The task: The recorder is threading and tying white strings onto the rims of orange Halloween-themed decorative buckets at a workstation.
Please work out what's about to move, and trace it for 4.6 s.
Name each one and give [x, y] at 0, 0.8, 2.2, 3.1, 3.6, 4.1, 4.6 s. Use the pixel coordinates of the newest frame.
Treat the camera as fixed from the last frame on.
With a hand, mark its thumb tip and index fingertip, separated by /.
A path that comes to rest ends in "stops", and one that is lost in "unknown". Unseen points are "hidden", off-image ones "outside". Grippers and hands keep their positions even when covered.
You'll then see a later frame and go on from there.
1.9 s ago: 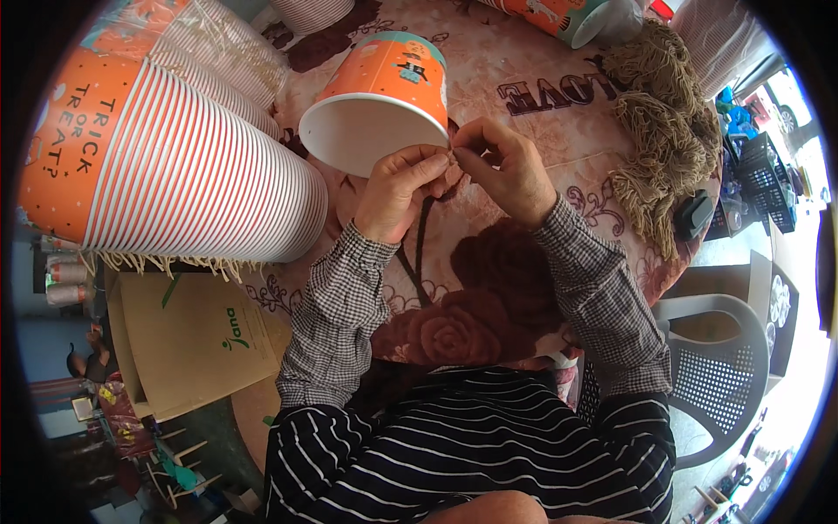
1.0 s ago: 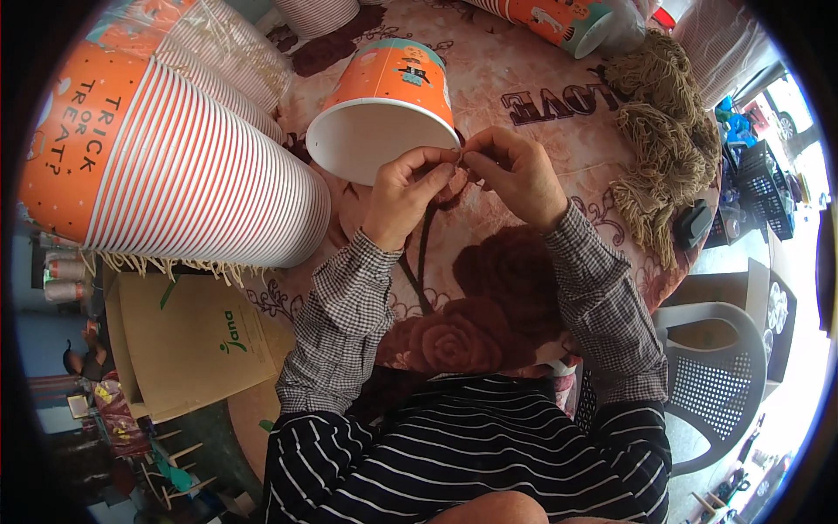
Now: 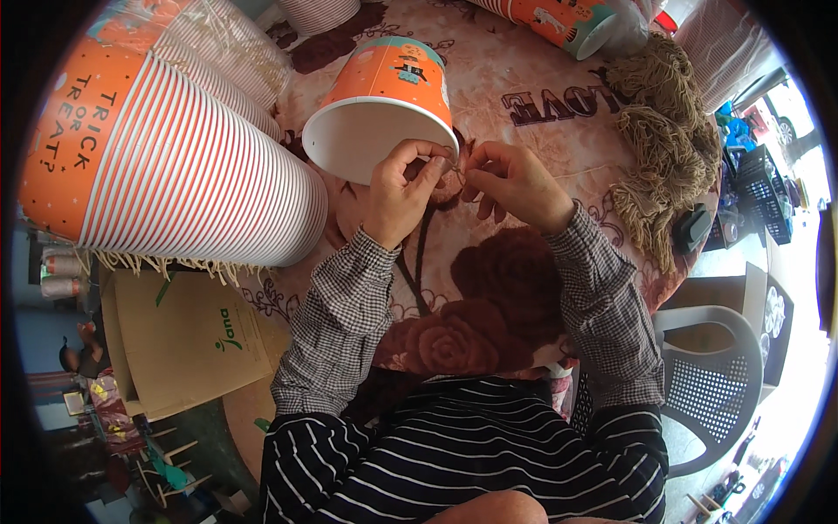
thin twine string: [457, 168] [456, 176] [461, 179] [456, 175] [461, 176] [463, 177] [474, 156]
left hand: [444, 159]/[444, 155] [441, 160]/[443, 153] [449, 181]/[451, 170] [447, 173]/[446, 163] [452, 179]/[449, 168] [449, 170]/[451, 162] [451, 171]/[430, 145]
right hand: [473, 175]/[472, 177] [470, 191]/[471, 190] [472, 188]/[471, 188] [467, 189]/[465, 181] [469, 194]/[467, 189] [474, 189]/[471, 181] [488, 156]/[488, 165]

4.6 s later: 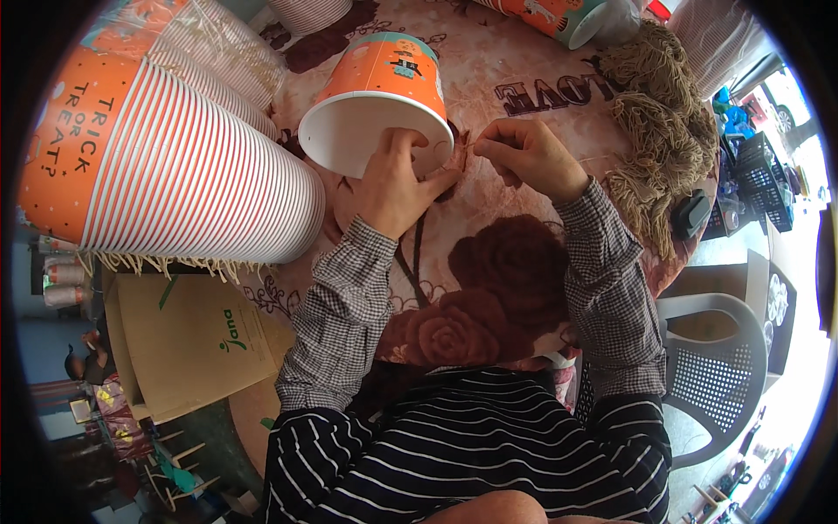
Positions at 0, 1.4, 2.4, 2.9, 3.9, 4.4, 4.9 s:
orange Halloween paper bucket: [378, 102] [397, 87] [389, 87] [400, 80] [443, 71] [482, 88] [487, 103]
thin twine string: [467, 147] [458, 169] [446, 177] [433, 180] [453, 173] [455, 164] [450, 179]
left hand: [445, 163]/[424, 137] [453, 169]/[458, 165] [447, 167]/[449, 168] [440, 159]/[441, 160] [453, 161]/[454, 159] [441, 157]/[445, 157] [454, 187]/[442, 180]
right hand: [481, 146]/[482, 155] [453, 182]/[456, 198] [442, 224]/[444, 220] [435, 254]/[439, 245] [473, 125]/[456, 148] [433, 200]/[433, 214] [437, 225]/[439, 243]

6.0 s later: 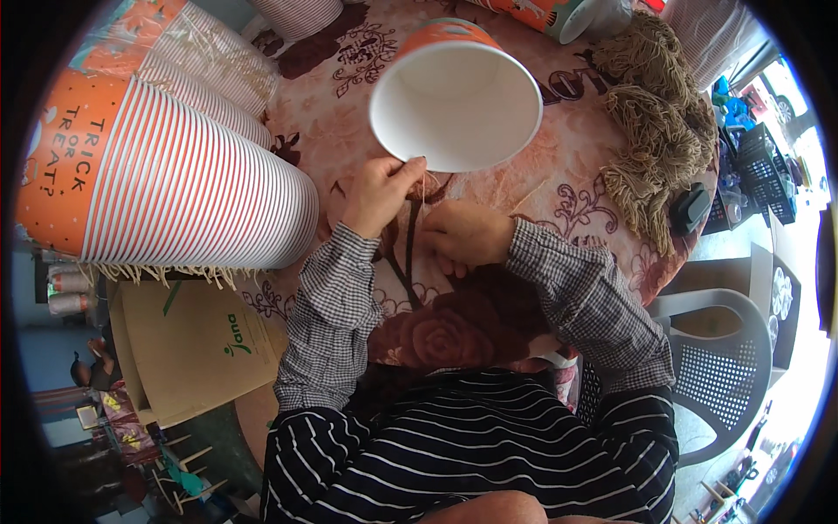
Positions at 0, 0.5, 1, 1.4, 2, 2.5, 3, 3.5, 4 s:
orange Halloween paper bucket: [456, 96] [467, 94] [485, 101] [465, 101] [476, 92] [478, 100] stops
thin twine string: [424, 187] [426, 185] [426, 190] [407, 193] [475, 126] [430, 157] [428, 173] [429, 168] [424, 165]
left hand: [422, 160]/[420, 176] [430, 168]/[429, 170] [435, 169]/[426, 170] [398, 139]/[399, 146] [427, 151]/[452, 157] [384, 160]/[408, 174] [406, 166]/[418, 187] [427, 159]/[437, 176] [391, 131]/[413, 177]
right hand: [428, 240]/[436, 258] [426, 236]/[436, 254] [423, 239]/[430, 253] [421, 242]/[417, 248] [468, 133]/[440, 119] [467, 138]/[455, 133] [458, 158]/[463, 145] [439, 166]/[436, 169] unknown

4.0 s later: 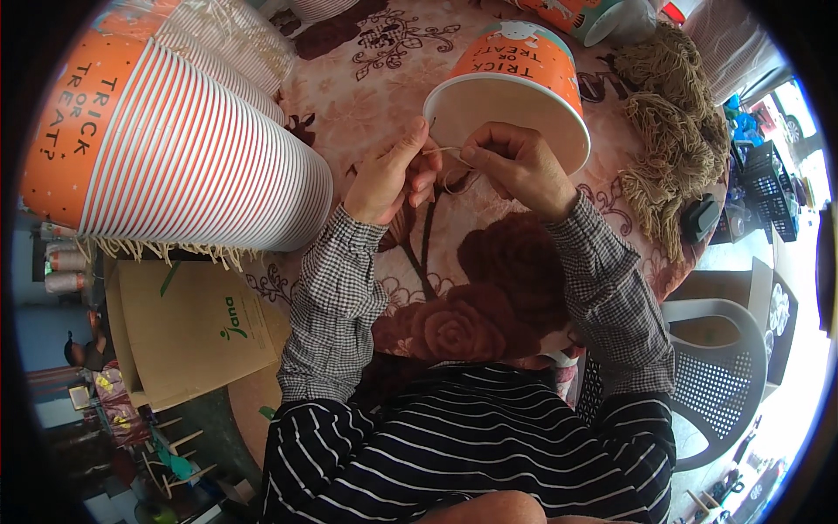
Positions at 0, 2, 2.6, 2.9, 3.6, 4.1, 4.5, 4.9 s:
left hand: [419, 115]/[436, 165] [444, 140]/[449, 172] [450, 143]/[449, 165] [441, 137]/[444, 157] [440, 139]/[442, 143] [443, 138]/[444, 142] [450, 145]/[448, 144] [450, 153]/[448, 145]

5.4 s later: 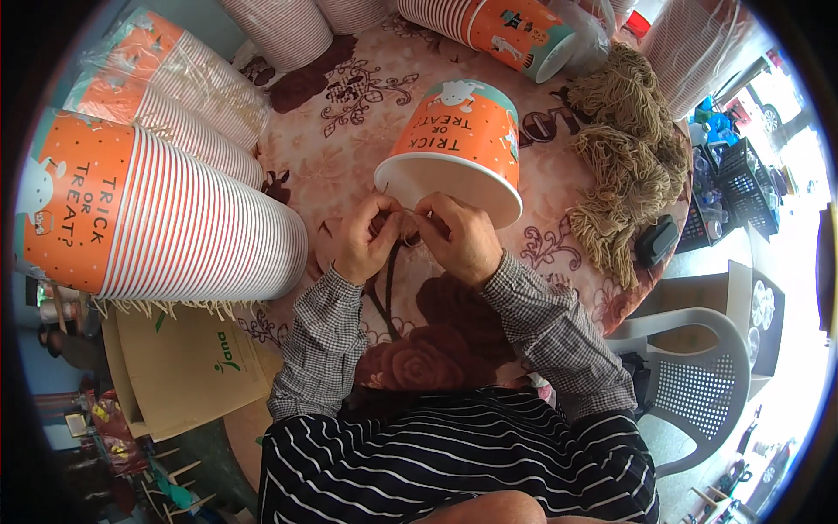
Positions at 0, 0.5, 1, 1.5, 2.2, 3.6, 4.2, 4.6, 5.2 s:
orange Halloween paper bucket: [453, 149] [453, 149] [453, 149] [411, 133] stops
thin twine string: [409, 215] [421, 224] [514, 226] [423, 209] [416, 196] [419, 204] [420, 202] [414, 201] [413, 200]
left hand: [400, 214]/[396, 209] [416, 223]/[414, 216] [434, 231]/[433, 212] [398, 197]/[393, 188] [405, 197]/[399, 182] [418, 206]/[418, 188] [422, 207]/[417, 196] [414, 205]/[413, 191] [415, 204]/[413, 190]
right hand: [423, 221]/[425, 212] [433, 238]/[435, 235] [602, 139]/[588, 134] [448, 203]/[438, 206] [434, 196]/[431, 193] [430, 196]/[430, 194] [429, 193]/[429, 197] [425, 197]/[425, 197] [422, 199]/[422, 197]

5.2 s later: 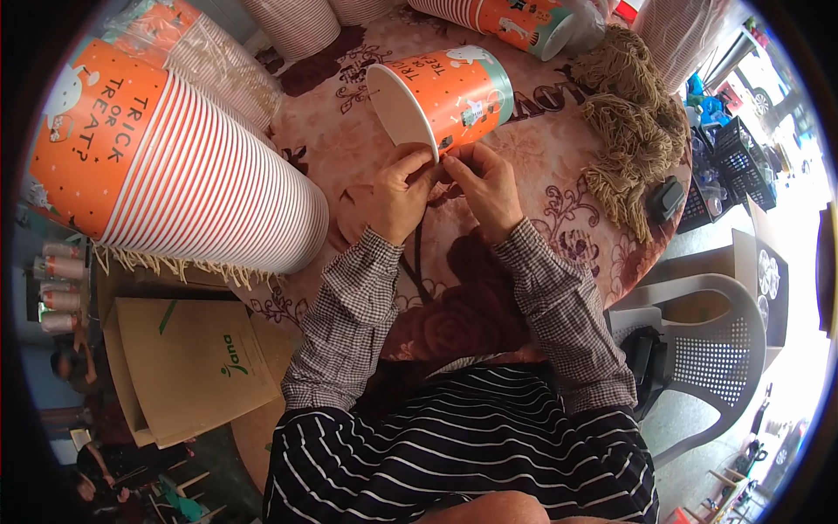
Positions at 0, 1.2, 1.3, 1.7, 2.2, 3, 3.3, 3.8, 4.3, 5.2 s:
orange Halloween paper bucket: [440, 101] [435, 105] [433, 106] [435, 107] [462, 86] [423, 102] [421, 101] stops
left hand: [441, 165]/[438, 151] [446, 177]/[444, 176] [449, 181]/[446, 178] [461, 185]/[458, 178] [443, 163]/[456, 158] [437, 162]/[448, 160] [429, 160]/[440, 159] [424, 157]/[435, 157] [426, 156]/[439, 158] [424, 154]/[437, 152]
right hand: [448, 159]/[447, 159] [452, 163]/[450, 164] [453, 161]/[451, 163] [457, 163]/[458, 162] [462, 161]/[463, 160] [446, 179]/[447, 180] [444, 192]/[441, 190] [459, 171]/[459, 167] [445, 183]/[443, 170] [451, 175]/[450, 177]

